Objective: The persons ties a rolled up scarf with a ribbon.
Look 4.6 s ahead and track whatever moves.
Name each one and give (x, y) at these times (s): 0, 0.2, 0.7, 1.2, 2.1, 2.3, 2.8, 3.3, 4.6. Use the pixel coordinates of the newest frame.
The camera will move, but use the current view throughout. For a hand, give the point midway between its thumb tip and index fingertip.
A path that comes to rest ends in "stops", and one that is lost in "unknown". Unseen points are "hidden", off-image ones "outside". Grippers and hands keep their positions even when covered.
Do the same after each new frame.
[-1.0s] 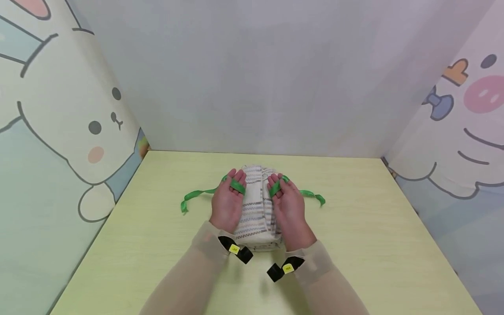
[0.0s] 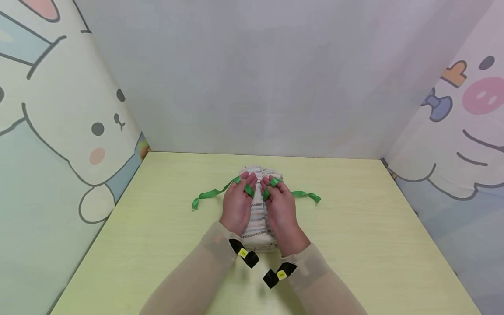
green satin ribbon: (250, 191) (250, 191) (253, 190) (266, 180) (255, 180) (256, 180) (258, 180) (260, 180) (260, 190)
left hand: (244, 176) (246, 176) (251, 175) (256, 175) (261, 178) (261, 179) (260, 185) (260, 182) (224, 181)
right hand: (270, 181) (269, 183) (269, 183) (264, 185) (258, 188) (258, 190) (260, 188) (268, 182) (298, 185)

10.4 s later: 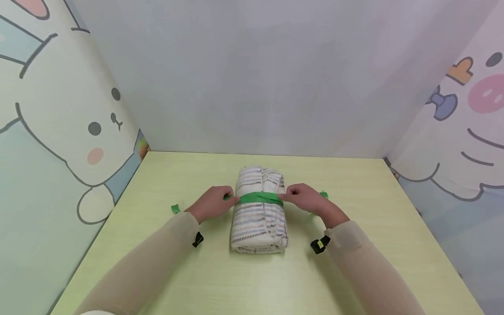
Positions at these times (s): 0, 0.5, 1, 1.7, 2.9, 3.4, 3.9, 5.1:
left hand: (232, 204) (224, 207) (224, 205) (215, 207) (203, 205) (219, 210) (228, 220) (224, 209)
right hand: (287, 201) (297, 202) (301, 201) (304, 203) (306, 205) (297, 212) (290, 218) (294, 207)

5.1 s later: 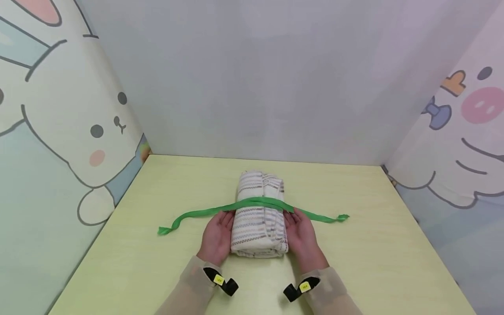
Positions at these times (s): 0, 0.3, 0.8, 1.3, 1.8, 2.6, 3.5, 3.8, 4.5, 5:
left hand: (225, 212) (216, 201) (227, 198) (223, 195) (236, 193) (226, 192) (229, 189) (235, 187) (256, 192) (255, 185)
right hand: (293, 211) (297, 204) (298, 197) (301, 195) (293, 192) (296, 193) (296, 189) (288, 188) (274, 190) (274, 186)

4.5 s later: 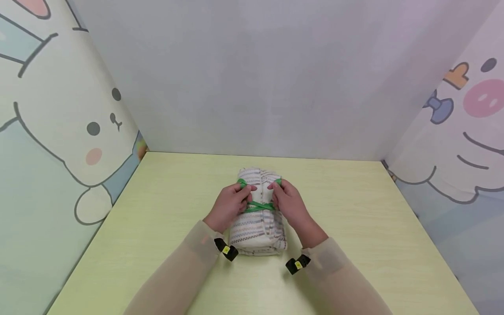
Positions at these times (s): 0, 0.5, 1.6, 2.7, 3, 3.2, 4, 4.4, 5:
green satin ribbon: (259, 207) (259, 204) (257, 206) (257, 203) (258, 203) (257, 203) (256, 198) (250, 195) (253, 189)
left hand: (253, 190) (251, 182) (261, 191) (257, 182) (258, 182) (259, 178) (259, 169) (254, 176) (251, 182)
right hand: (272, 187) (271, 183) (262, 189) (263, 186) (256, 188) (254, 187) (256, 187) (253, 191) (253, 185)

